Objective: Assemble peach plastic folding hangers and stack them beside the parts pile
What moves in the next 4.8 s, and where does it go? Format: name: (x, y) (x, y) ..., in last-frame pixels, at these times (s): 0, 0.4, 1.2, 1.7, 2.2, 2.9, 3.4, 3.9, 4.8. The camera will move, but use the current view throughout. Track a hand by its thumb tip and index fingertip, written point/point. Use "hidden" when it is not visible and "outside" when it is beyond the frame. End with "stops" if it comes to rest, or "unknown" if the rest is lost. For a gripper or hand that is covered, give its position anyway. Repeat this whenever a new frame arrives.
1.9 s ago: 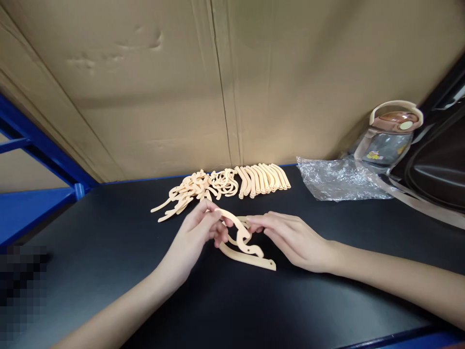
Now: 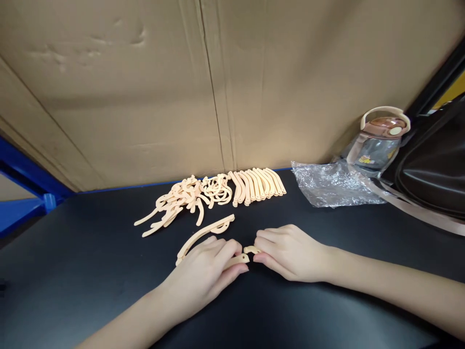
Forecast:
peach folding hanger: (209, 240) (208, 238) (210, 241) (211, 239) (222, 244) (224, 261) (226, 260) (234, 260) (255, 259)
peach notched hanger end piece: (253, 250) (254, 253) (255, 263) (260, 272) (254, 234) (245, 260) (238, 259) (242, 262) (261, 246)
left hand: (241, 267)/(235, 266) (239, 267)/(237, 266) (240, 268)/(237, 271) (245, 279)/(240, 271) (220, 239)/(225, 221) (226, 241)/(224, 228) (220, 236)/(220, 228) (205, 239)/(229, 233) (229, 266)/(240, 253)
right hand: (255, 258)/(261, 257) (256, 260)/(265, 261) (256, 274)/(267, 270) (254, 282)/(267, 273) (262, 249)/(248, 249) (262, 311)/(257, 287) (264, 292)/(252, 287) (267, 251)/(242, 259) (259, 230)/(254, 227)

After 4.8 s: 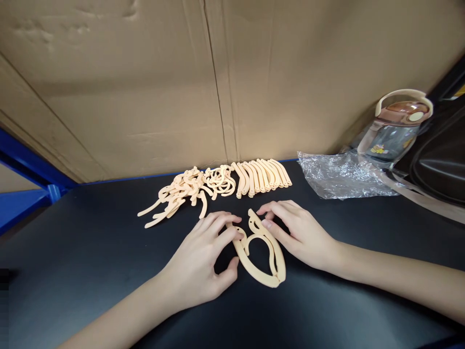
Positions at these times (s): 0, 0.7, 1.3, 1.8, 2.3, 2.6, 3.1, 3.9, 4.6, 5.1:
peach folding hanger: (260, 250) (234, 254) (161, 240) (161, 247) stops
peach notched hanger end piece: (266, 238) (240, 237) (165, 224) (152, 228) stops
peach notched hanger end piece: hidden hidden hidden hidden hidden hidden hidden (208, 250) (245, 280) (245, 280)
peach notched hanger end piece: hidden hidden hidden hidden hidden hidden hidden (196, 213) (257, 277) (257, 277)
peach notched hanger end piece: hidden hidden hidden hidden hidden hidden hidden (211, 200) (216, 197) (226, 202)
left hand: (233, 256)/(245, 245) (235, 278)/(245, 237) (165, 249)/(177, 224) (171, 203)/(170, 196) (167, 199)/(164, 197) (175, 207)/(169, 204) (167, 201)/(168, 197) (196, 224)/(197, 209) (218, 227)/(220, 213) (216, 200)/(227, 198)
right hand: (264, 221)/(259, 219) (264, 228)/(257, 216) (261, 242)/(253, 237) (261, 243)/(252, 237) (260, 243)/(252, 236) (261, 243)/(252, 237) (260, 242)/(252, 235) (256, 254)/(249, 233) (267, 228)/(257, 224) (265, 234)/(258, 234)

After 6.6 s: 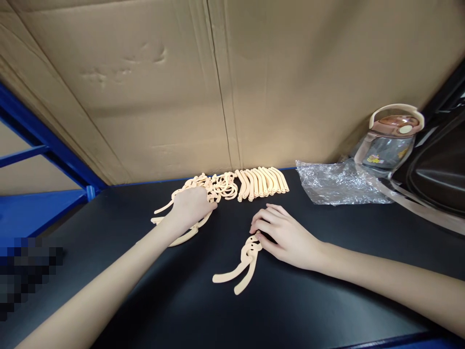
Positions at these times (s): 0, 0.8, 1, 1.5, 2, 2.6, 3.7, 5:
peach notched hanger end piece: (238, 268) (238, 268) (238, 268) (238, 268) (238, 268) (238, 268) (259, 288) (240, 313)
peach notched hanger end piece: (250, 269) (250, 269) (250, 269) (250, 269) (250, 269) (250, 269) (268, 270) (267, 301)
peach hanger hook: hidden hidden hidden hidden (223, 186) (236, 229) (261, 254) (248, 288)
peach curved hanger arm: hidden hidden hidden hidden hidden (277, 177) (287, 180) (245, 227)
peach curved hanger arm: hidden hidden hidden hidden hidden (273, 178) (285, 183) (244, 222)
left hand: (214, 204)/(204, 212) (197, 183)/(179, 188) (196, 178)/(185, 183) (224, 188)/(220, 189) (227, 188)/(224, 193) (238, 240)/(224, 254) (256, 302)/(278, 279) (230, 228)/(236, 228)
right hand: (258, 235)/(253, 237) (257, 234)/(252, 236) (257, 235)/(252, 236) (258, 234)/(252, 235) (255, 234)/(251, 236) (272, 196)/(271, 197) (294, 190)/(298, 187) unknown

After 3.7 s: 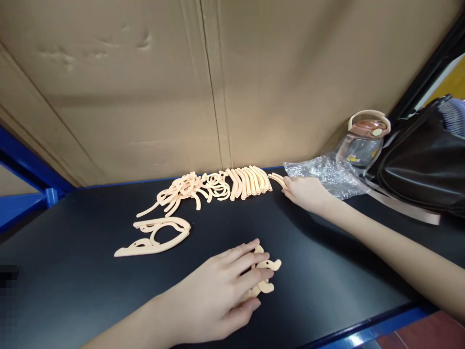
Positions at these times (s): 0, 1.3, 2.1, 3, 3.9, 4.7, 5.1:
peach notched hanger end piece: (258, 287) (240, 315) stops
peach notched hanger end piece: (266, 268) (266, 299) stops
peach hanger hook: (258, 252) (246, 289) (246, 289) (246, 289) (248, 289) (263, 200) (264, 191)
peach curved hanger arm: (278, 178) (240, 227) (238, 225) (239, 221) (242, 219) (239, 219) (243, 219)
peach curved hanger arm: (276, 181) (239, 221) (236, 219) (237, 215) (240, 214) stops
clear plastic bag: (327, 175) hidden (316, 174) stops
left hand: (256, 302)/(277, 276) (225, 228)/(231, 228) (225, 227)/(228, 217) (224, 224)/(229, 217) (229, 225)/(230, 216) (221, 222)/(217, 223) (228, 230)/(225, 226)

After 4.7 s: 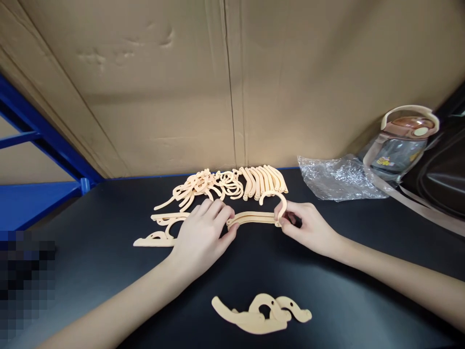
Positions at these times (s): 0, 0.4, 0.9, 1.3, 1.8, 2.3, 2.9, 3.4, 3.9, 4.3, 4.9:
peach notched hanger end piece: (250, 319) (250, 319) (266, 286) (247, 259) stops
peach notched hanger end piece: (280, 306) (280, 306) (279, 281) (265, 258) stops
peach hanger hook: (278, 202) (280, 192) (283, 193) (282, 194) (282, 196) (283, 193) (276, 205) (274, 207) (270, 210) stops
peach curved hanger arm: (253, 220) (257, 220) (257, 220) (257, 220) (257, 223) (257, 228) (205, 246) (240, 229) (232, 229) stops
left hand: (234, 221)/(230, 222) (240, 230)/(237, 225) (265, 298)/(270, 289) (246, 237)/(241, 230) (236, 227)/(227, 230) (236, 211)/(234, 215) (227, 203)/(230, 215) (244, 233)/(249, 217) (255, 240)/(253, 240) (255, 243)/(260, 240) (256, 244)/(261, 229)
right hand: (279, 222)/(279, 225) (278, 204)/(279, 214) (278, 206)/(278, 214) (276, 207)/(276, 214) (277, 208)/(278, 215) (277, 207)/(276, 208) (271, 224)/(266, 221) (272, 219)/(266, 221) (268, 221)/(259, 212) (269, 220)/(259, 209) (268, 218)/(268, 215)

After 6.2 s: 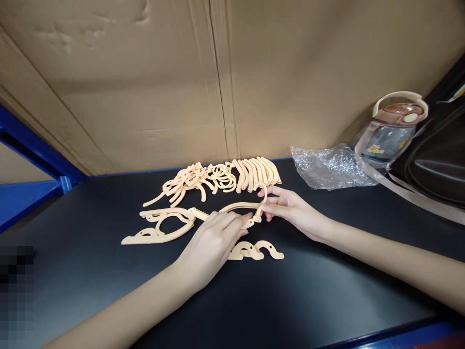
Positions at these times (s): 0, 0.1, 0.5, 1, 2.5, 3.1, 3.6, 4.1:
peach hanger hook: (264, 198) (264, 197) (263, 199) (257, 206) (260, 203) (263, 199) (215, 182) (200, 184)
peach curved hanger arm: (222, 219) (221, 219) (223, 219) (222, 220) (227, 223) (223, 225) (207, 224) (193, 242)
left hand: (245, 230)/(252, 219) (245, 230)/(253, 218) (247, 233)/(256, 219) (247, 231)/(260, 216) (249, 238)/(260, 230) (244, 229)/(252, 222) (228, 204)/(217, 195) (214, 193)/(216, 200)
right hand: (260, 206)/(258, 197) (261, 207)/(257, 198) (260, 208)/(259, 201) (254, 227)/(255, 219) (258, 214)/(252, 202) (259, 216)/(255, 201) (267, 203)/(264, 206) (264, 205)/(259, 209)

